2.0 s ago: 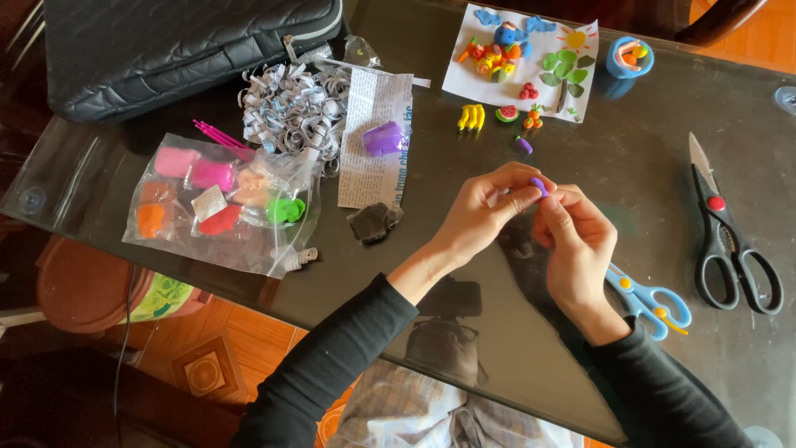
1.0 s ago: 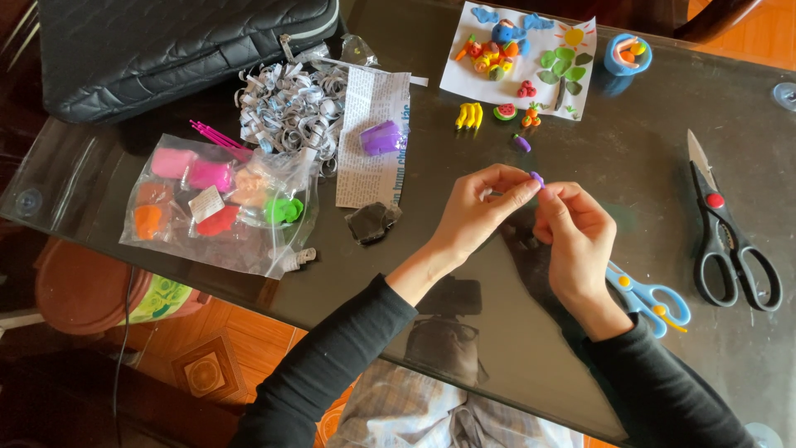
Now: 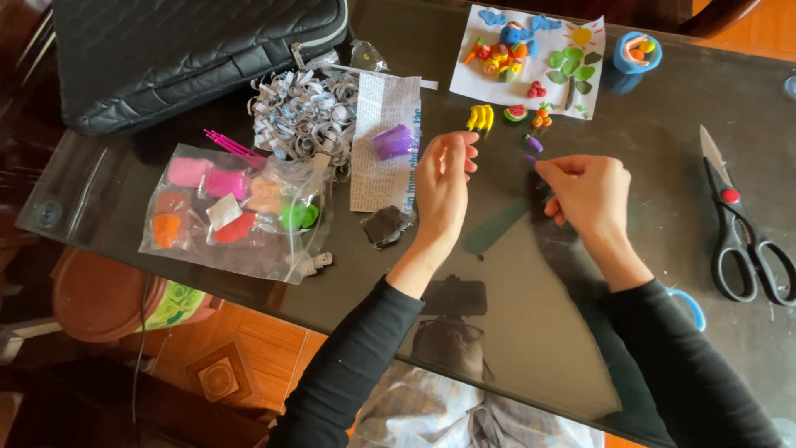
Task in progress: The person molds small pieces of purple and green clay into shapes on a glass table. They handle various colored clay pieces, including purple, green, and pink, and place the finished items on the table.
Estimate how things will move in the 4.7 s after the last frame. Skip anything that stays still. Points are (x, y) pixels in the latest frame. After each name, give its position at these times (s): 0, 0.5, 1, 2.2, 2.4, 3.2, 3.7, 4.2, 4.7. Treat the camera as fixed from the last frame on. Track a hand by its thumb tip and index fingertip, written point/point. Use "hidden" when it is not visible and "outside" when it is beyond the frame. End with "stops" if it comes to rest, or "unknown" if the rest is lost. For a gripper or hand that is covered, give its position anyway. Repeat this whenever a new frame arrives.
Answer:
small curved purple clay piece: (530, 159) (544, 168) stops
dark green clay in clear wrapper: (386, 225) (386, 225) (387, 224) (519, 216) (520, 217) (519, 227) (488, 199) (426, 186) (426, 186)
left hand: (457, 140)/(475, 138) (420, 128)/(433, 122) (394, 240)/(374, 198) (534, 237)/(520, 187) (534, 237)/(523, 188) (539, 243)/(529, 194) (504, 208)/(482, 177) (540, 206)/(544, 195) (565, 210)/(565, 200)
right hand: (541, 165)/(546, 167) (574, 180)/(563, 189) (549, 202)/(560, 227) (552, 219)/(547, 215) (548, 221)/(548, 217) (557, 223)/(554, 226) (580, 212)/(570, 219) (580, 209)/(568, 214) (575, 203)/(564, 213)

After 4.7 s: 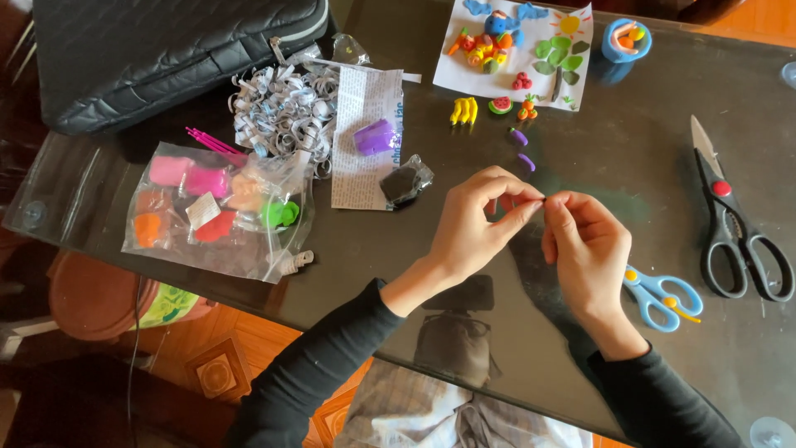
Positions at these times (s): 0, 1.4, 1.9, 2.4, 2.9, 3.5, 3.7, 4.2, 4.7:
left hand: (540, 205)/(540, 195) (529, 197)/(535, 192) (532, 200)/(538, 192) (535, 202)/(539, 196) (539, 202)/(542, 195) (527, 194)/(532, 187) (526, 195)/(534, 186) (532, 204)/(537, 194) (539, 210)/(544, 200)
right hand: (553, 198)/(542, 208) (544, 212)/(549, 199) (548, 203)/(551, 195) (551, 202)/(540, 194) (553, 204)/(546, 191) (550, 205)/(539, 196) (550, 204)/(540, 192) (543, 210)/(545, 200) (553, 205)/(538, 212)

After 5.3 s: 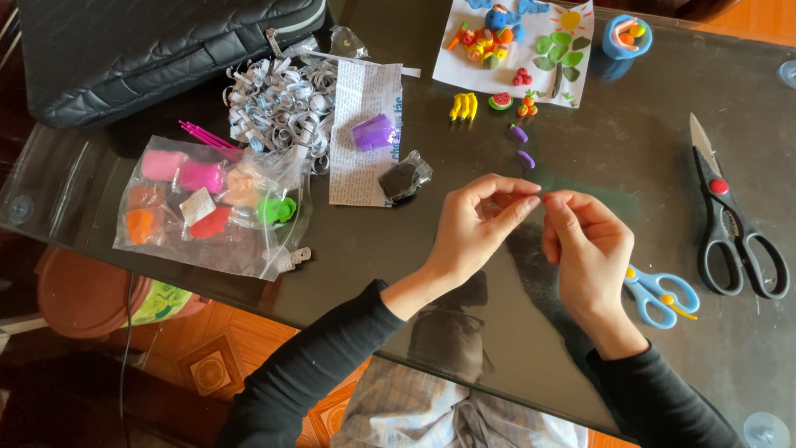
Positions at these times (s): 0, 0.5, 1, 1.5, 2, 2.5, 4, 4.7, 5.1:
left hand: (536, 202)/(537, 185) (438, 138)/(444, 126) (444, 138)/(448, 128) (450, 144)/(455, 135) (488, 175)/(497, 169) (523, 199)/(524, 191) (407, 136)/(408, 134) (477, 165)/(481, 155) (500, 182)/(507, 189)
right hand: (554, 200)/(546, 201) (506, 209)/(512, 207) (483, 217)/(494, 213) (459, 249)/(468, 248) (508, 207)/(508, 209) (536, 196)/(532, 196) (413, 173)/(416, 174) (500, 172)/(502, 163) (510, 178)/(509, 179)

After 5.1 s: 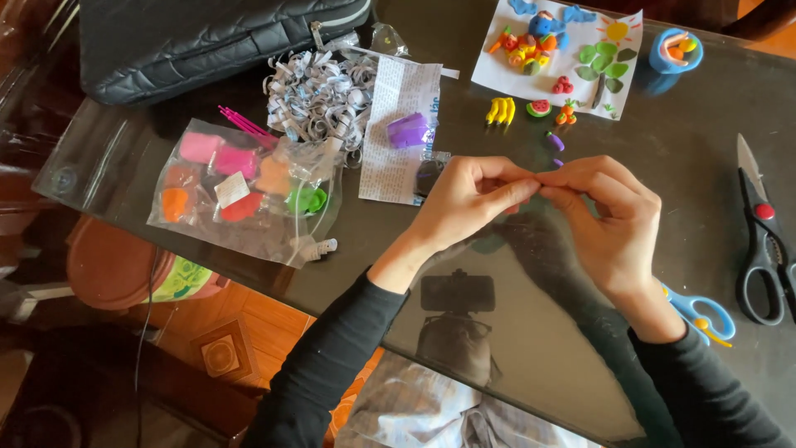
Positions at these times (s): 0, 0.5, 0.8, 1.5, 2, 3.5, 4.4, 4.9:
left hand: (536, 185)/(542, 193) (542, 192)/(547, 188) (534, 182)/(543, 178) (532, 187)/(547, 178) (537, 188)/(551, 187) (537, 180)/(538, 174) (536, 184)/(539, 177) (543, 184)/(552, 173)
right hand: (547, 182)/(545, 183) (559, 179)/(555, 189) (544, 187)/(552, 189) (561, 176)/(553, 186) (554, 183)/(555, 194) (558, 174)/(562, 170) (562, 175)/(563, 174) (554, 177)/(561, 177)

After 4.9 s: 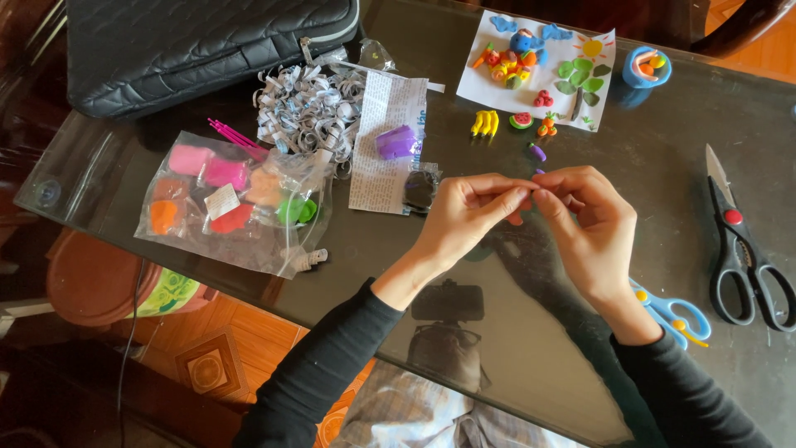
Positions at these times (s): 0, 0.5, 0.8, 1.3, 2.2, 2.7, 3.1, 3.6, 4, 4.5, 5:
right hand: (536, 188)/(543, 187) (538, 189)/(527, 192) (539, 188)/(526, 190) (547, 186)/(527, 186) (541, 188)/(533, 180) (540, 188)/(546, 186) (559, 186)/(550, 198) (547, 184)/(546, 190) (541, 187)/(541, 191) (548, 188)/(539, 192) (552, 183)/(540, 191)

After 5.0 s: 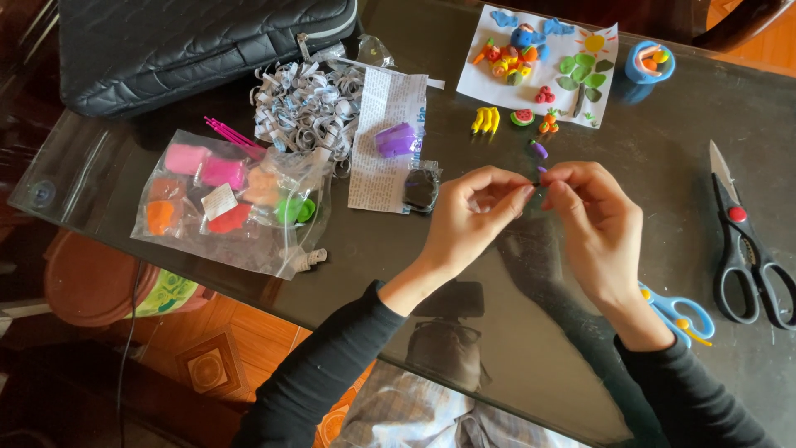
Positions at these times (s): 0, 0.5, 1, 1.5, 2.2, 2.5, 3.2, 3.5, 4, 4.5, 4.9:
tiny dark green clay piece: (537, 185) (538, 186) (535, 187) (533, 187) (530, 185) (534, 185) (537, 188) (535, 188) (516, 171) (513, 171) (510, 167)
left hand: (529, 193)/(532, 186) (529, 190)/(531, 178) (528, 193)/(528, 183) (525, 193)/(525, 183) (528, 190)/(529, 183) (529, 192)/(530, 187) (534, 195)/(535, 189) (533, 196)/(534, 187) (509, 175)/(513, 177) (508, 173)/(507, 174) (513, 173)/(508, 165)
right hand: (554, 181)/(542, 189) (544, 186)/(545, 189) (542, 189)/(542, 195) (539, 189)/(541, 188) (541, 199)/(539, 197) (536, 195)/(539, 194) (543, 194)/(544, 190) (541, 196)/(541, 196) (583, 168)/(573, 163) (552, 181)/(559, 174) (532, 190)/(540, 185)

